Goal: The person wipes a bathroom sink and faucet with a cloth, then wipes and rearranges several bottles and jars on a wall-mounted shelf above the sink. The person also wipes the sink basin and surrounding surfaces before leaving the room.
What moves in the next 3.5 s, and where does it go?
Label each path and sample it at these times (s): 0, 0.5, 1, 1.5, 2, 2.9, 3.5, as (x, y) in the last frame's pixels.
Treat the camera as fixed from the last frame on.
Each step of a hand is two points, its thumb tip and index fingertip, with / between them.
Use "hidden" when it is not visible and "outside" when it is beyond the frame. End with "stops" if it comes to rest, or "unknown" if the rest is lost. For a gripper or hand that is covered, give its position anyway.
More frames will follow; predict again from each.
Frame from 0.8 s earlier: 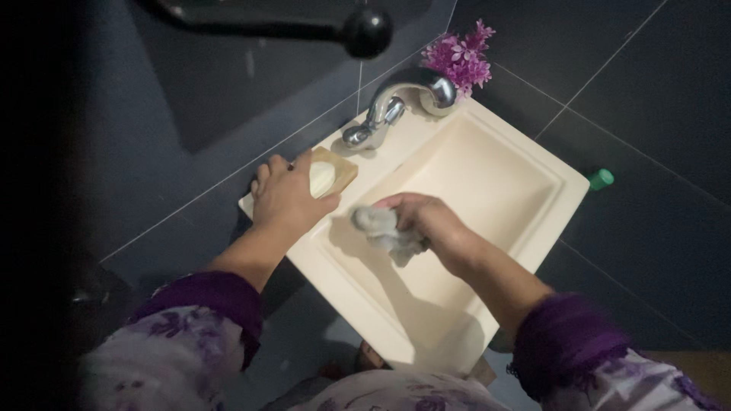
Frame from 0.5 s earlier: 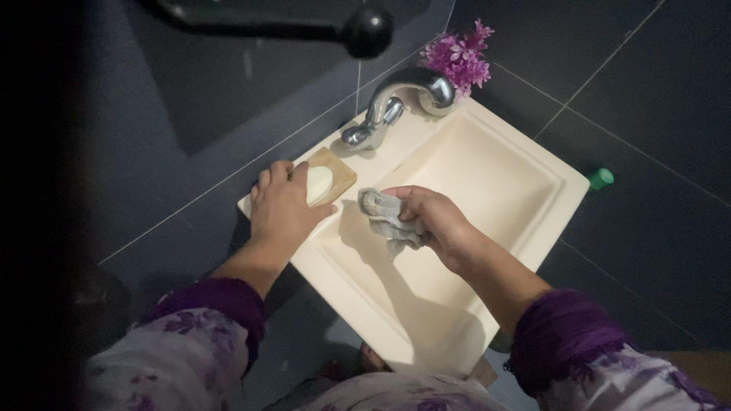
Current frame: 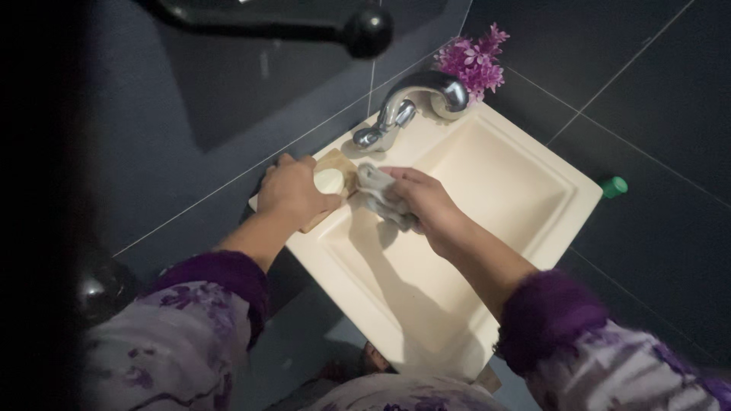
gray cleaning cloth: (383, 194) (320, 181) (385, 174) (416, 214) (396, 211) (391, 218) (383, 236)
white oval soap bar: (327, 182) (278, 193) (303, 177) (323, 184) stops
left hand: (341, 202)/(310, 168) (278, 175)/(282, 183) (319, 185)/(298, 174) (344, 207)/(316, 164) (339, 208)/(303, 163) (333, 215)/(294, 167) (397, 206)/(367, 178)
right hand: (394, 191)/(376, 177) (317, 210)/(320, 180) (403, 164)/(382, 166) (434, 198)/(416, 201) (411, 198)/(393, 200) (406, 201)/(389, 203) (399, 212)/(381, 214)

